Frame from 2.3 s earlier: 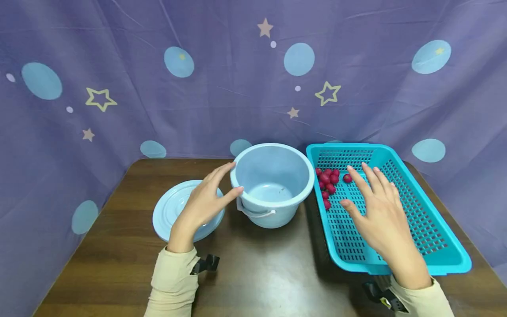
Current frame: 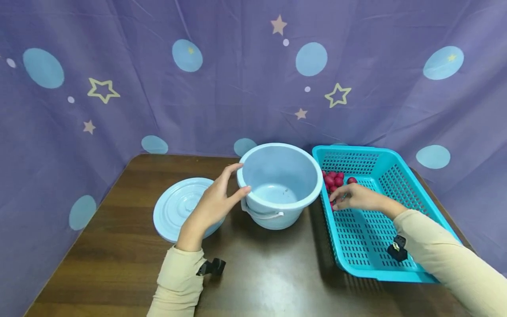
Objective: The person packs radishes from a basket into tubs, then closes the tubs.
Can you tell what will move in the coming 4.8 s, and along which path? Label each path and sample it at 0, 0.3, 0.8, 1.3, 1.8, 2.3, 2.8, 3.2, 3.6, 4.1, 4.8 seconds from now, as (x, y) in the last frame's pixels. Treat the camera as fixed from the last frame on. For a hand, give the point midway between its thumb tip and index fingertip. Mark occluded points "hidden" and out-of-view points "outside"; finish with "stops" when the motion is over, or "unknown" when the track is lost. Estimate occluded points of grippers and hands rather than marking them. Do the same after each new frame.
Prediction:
red radish: (333, 205) (333, 206) (333, 207) (339, 190) (341, 174) (324, 169) (295, 176) (276, 182) (273, 182) (273, 183) hidden
right hand: (325, 205) (323, 207) (326, 208) (334, 190) (334, 174) (318, 167) (288, 176) (269, 181) (266, 182) (265, 183) (275, 169)

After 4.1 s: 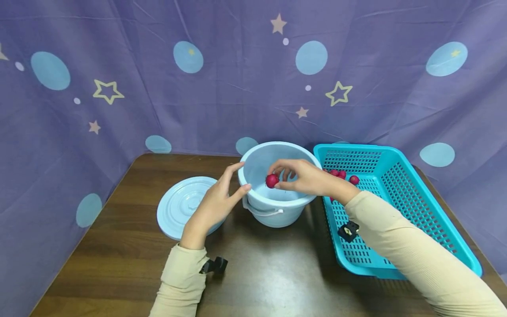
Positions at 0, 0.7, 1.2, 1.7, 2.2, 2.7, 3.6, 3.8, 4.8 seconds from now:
red radish: (332, 200) (332, 200) (332, 200) (332, 200) (332, 200) (332, 200) (332, 196) (333, 196) (339, 179)
right hand: (265, 181) (275, 168) (307, 163) (324, 166) (326, 184) (325, 197) (323, 200) (322, 202) (333, 180)

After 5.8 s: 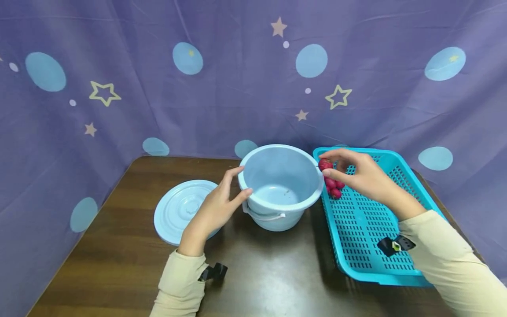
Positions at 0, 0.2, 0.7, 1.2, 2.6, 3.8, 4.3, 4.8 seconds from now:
red radish: (326, 166) (315, 169) (295, 181) (289, 189) (290, 201) stops
right hand: (316, 166) (307, 170) (285, 184) (279, 192) (324, 164) (331, 191) (330, 194) (329, 196)

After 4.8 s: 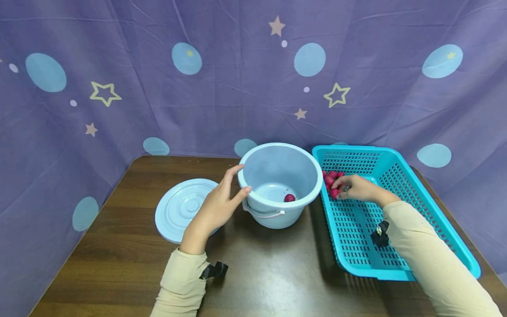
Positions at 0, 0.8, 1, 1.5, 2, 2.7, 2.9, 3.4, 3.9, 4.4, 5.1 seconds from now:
red radish: (335, 193) (342, 171) (341, 166) (336, 158) (323, 158) (300, 172) (295, 176) (292, 181) hidden hidden hidden
right hand: (328, 193) (335, 170) (334, 166) (330, 156) (317, 158) (294, 172) (289, 177) (286, 182) (289, 173) (309, 161) (327, 164)

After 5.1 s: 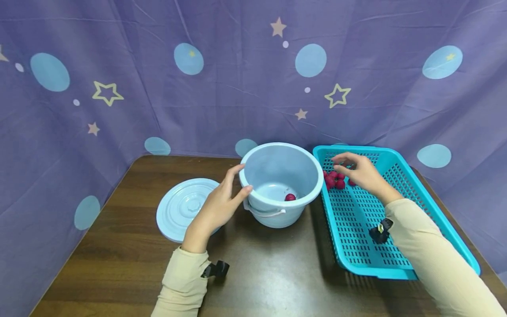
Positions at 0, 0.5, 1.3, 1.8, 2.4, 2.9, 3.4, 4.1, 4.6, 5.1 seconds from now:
red radish: (340, 184) (340, 184) (340, 184) (339, 184) (343, 185) (343, 176) (337, 169) (329, 160) (311, 165) (293, 170)
right hand: (327, 163) (334, 173) (333, 185) (333, 185) (336, 184) (337, 175) (330, 169) (324, 160) (307, 164) (289, 171)

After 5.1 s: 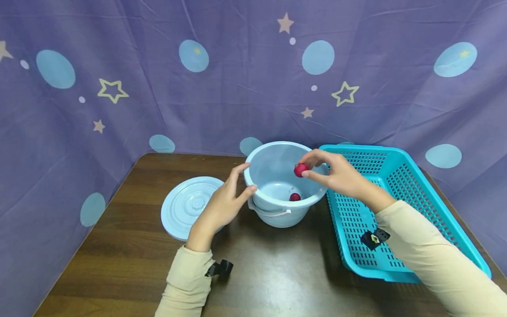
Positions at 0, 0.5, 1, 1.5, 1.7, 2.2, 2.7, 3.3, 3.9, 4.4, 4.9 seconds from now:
red radish: (301, 170) (291, 182) (287, 190) hidden hidden hidden hidden hidden hidden hidden hidden
right hand: (295, 170) (285, 184) (285, 181) (303, 163) (313, 160) (332, 156) (343, 162) (348, 174) (351, 182) (353, 184) (353, 178)

